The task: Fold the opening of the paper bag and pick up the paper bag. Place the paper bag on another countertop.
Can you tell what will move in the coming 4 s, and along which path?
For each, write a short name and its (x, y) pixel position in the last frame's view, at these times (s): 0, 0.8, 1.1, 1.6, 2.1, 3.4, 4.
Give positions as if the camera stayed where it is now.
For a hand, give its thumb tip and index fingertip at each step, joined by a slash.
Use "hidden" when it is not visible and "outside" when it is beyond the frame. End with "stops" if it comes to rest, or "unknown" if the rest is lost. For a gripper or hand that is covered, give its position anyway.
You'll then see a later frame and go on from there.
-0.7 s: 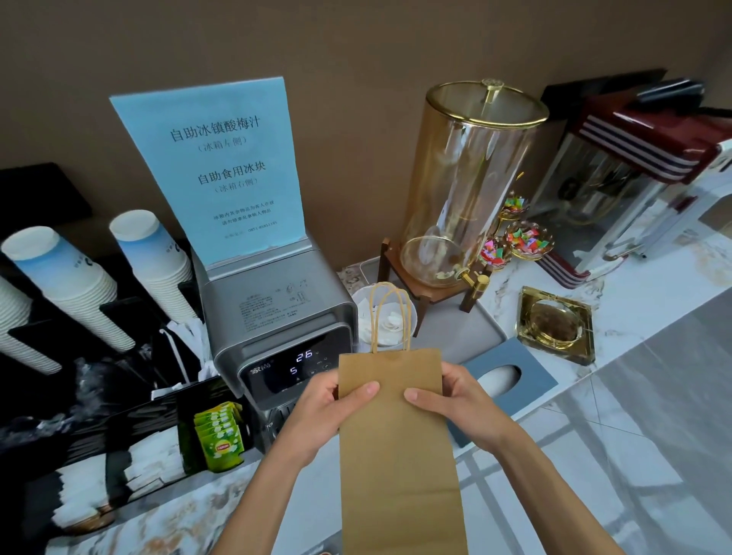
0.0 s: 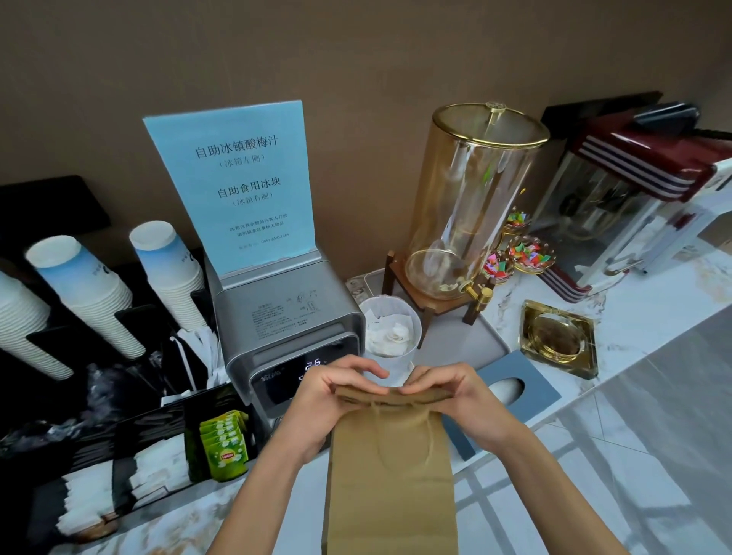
brown paper bag with handles: (392, 478) (414, 465) (402, 461) (403, 471) (399, 465) (516, 508) outside
left hand: (380, 404)/(387, 392) (390, 398)/(384, 378) (384, 399)/(376, 379) (397, 394)/(389, 388) (402, 397)/(395, 395) (526, 458)/(523, 434) outside
right hand: (408, 399)/(396, 389) (421, 385)/(413, 380) (432, 358)/(422, 351) (400, 385)/(400, 384) (426, 396)/(413, 399) (553, 482)/(549, 437) outside

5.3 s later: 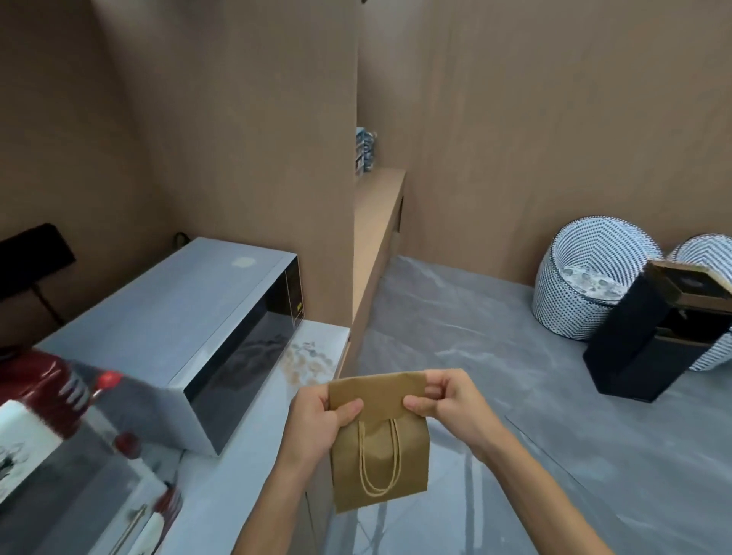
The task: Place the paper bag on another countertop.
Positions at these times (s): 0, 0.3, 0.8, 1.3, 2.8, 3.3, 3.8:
brown paper bag with handles: (380, 441) (409, 355) (436, 258) (387, 232) (337, 254) stops
left hand: (359, 404)/(364, 398) (392, 331)/(394, 326) (429, 249)/(425, 255) (379, 229)/(376, 230) (331, 258)/(332, 260) (331, 255)/(332, 252) (333, 254)/(325, 251)
right hand: (405, 399)/(393, 387) (425, 324)/(416, 318) (436, 244)/(432, 243) (391, 223)/(397, 223) (337, 249)/(340, 241) (337, 249)/(339, 245) (340, 247)/(334, 245)

